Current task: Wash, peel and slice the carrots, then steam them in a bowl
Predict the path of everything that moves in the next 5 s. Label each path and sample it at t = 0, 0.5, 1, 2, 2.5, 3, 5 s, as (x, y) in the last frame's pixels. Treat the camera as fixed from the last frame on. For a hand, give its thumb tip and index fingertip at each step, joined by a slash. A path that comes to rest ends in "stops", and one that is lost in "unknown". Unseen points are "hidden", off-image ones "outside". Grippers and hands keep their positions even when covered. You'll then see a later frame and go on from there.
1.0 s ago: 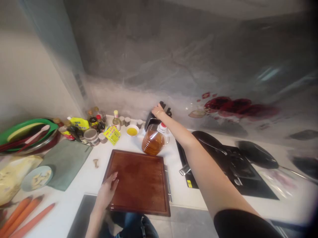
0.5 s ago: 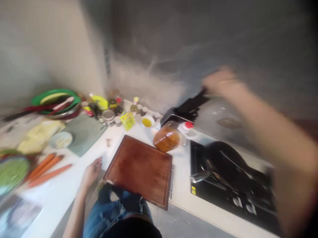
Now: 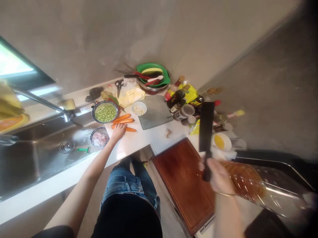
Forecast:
black cleaver: (206, 132) (143, 121) (98, 138) (46, 147) (50, 151) (85, 146) (191, 189)
peeled carrot: (127, 129) (69, 122) (57, 131) outside (48, 128) hidden (187, 175)
chrome faucet lever: (73, 120) (73, 120) (68, 119) (53, 121) (54, 120) hidden hidden
left hand: (124, 128)/(128, 125) (79, 127)/(73, 120) (67, 127)/(67, 123) (13, 161)/(13, 162) (59, 123)/(57, 123) unknown
right hand: (208, 156)/(204, 155) (143, 147)/(144, 147) (99, 158)/(106, 155) (56, 153)/(58, 151) (68, 157)/(69, 156) (95, 164)/(96, 157) (186, 213)/(185, 210)

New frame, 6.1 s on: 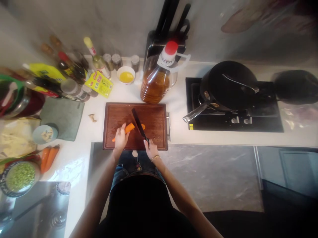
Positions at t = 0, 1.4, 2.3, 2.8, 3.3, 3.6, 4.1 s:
black cleaver: (139, 124) (137, 127) (154, 126) (149, 125) (144, 125) (112, 175) outside
peeled carrot: (125, 130) (123, 134) (123, 122) (126, 127) (126, 127) (126, 127) hidden
carrot end trimmings: (143, 126) (143, 126) (143, 126) (143, 124) (131, 146) (131, 223) outside
left hand: (129, 131)/(123, 124) (127, 133)/(113, 124) (128, 124)/(130, 113) (146, 127)/(147, 121) (132, 141)/(128, 138) (123, 229)/(118, 224) outside
right hand: (145, 141)/(146, 142) (143, 141)/(145, 143) (156, 144)/(153, 147) unknown

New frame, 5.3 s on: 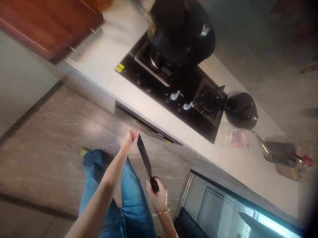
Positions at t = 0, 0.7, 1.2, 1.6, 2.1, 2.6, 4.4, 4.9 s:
black cleaver: (146, 159) (157, 166) (148, 162) (153, 162) (153, 165) (148, 155) outside outside
black dish drawer: (147, 130) (141, 128) (132, 143) (132, 143) (132, 143) (132, 143) hidden hidden
pink patterned bowl: hidden hidden (131, 120) (128, 122) (128, 122) (127, 126) outside outside
left hand: (133, 128)/(133, 130) (133, 128)/(136, 129) (133, 130)/(130, 123) (130, 139)/(133, 133) (124, 131)/(128, 128) (126, 132)/(130, 128) outside outside
right hand: (147, 182)/(148, 182) (157, 182)/(158, 183) (148, 179)/(149, 180) (153, 178)/(153, 179) (153, 181)/(153, 182) (152, 173)/(152, 174) outside/(25, 15) outside/(33, 23)

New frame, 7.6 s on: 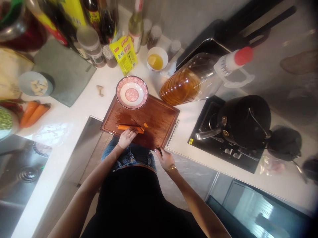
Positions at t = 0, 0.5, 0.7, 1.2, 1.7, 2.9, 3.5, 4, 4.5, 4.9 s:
right hand: (156, 150)/(156, 151) (157, 150)/(155, 151) (156, 150)/(155, 152) (156, 151)/(154, 153) (157, 152)/(157, 153) (154, 144)/(155, 147) (158, 148)/(156, 151) (155, 147)/(155, 150) (151, 141)/(151, 145) (153, 146)/(153, 150)

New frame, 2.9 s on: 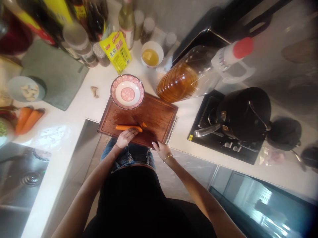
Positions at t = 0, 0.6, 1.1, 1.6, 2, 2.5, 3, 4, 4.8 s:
right hand: (153, 143)/(154, 146) (157, 147)/(156, 150) (155, 147)/(155, 149) (150, 141)/(151, 144) (152, 145)/(152, 149) (149, 143)/(150, 146) (149, 142)/(149, 144) (147, 141)/(148, 142) (148, 142)/(148, 146)

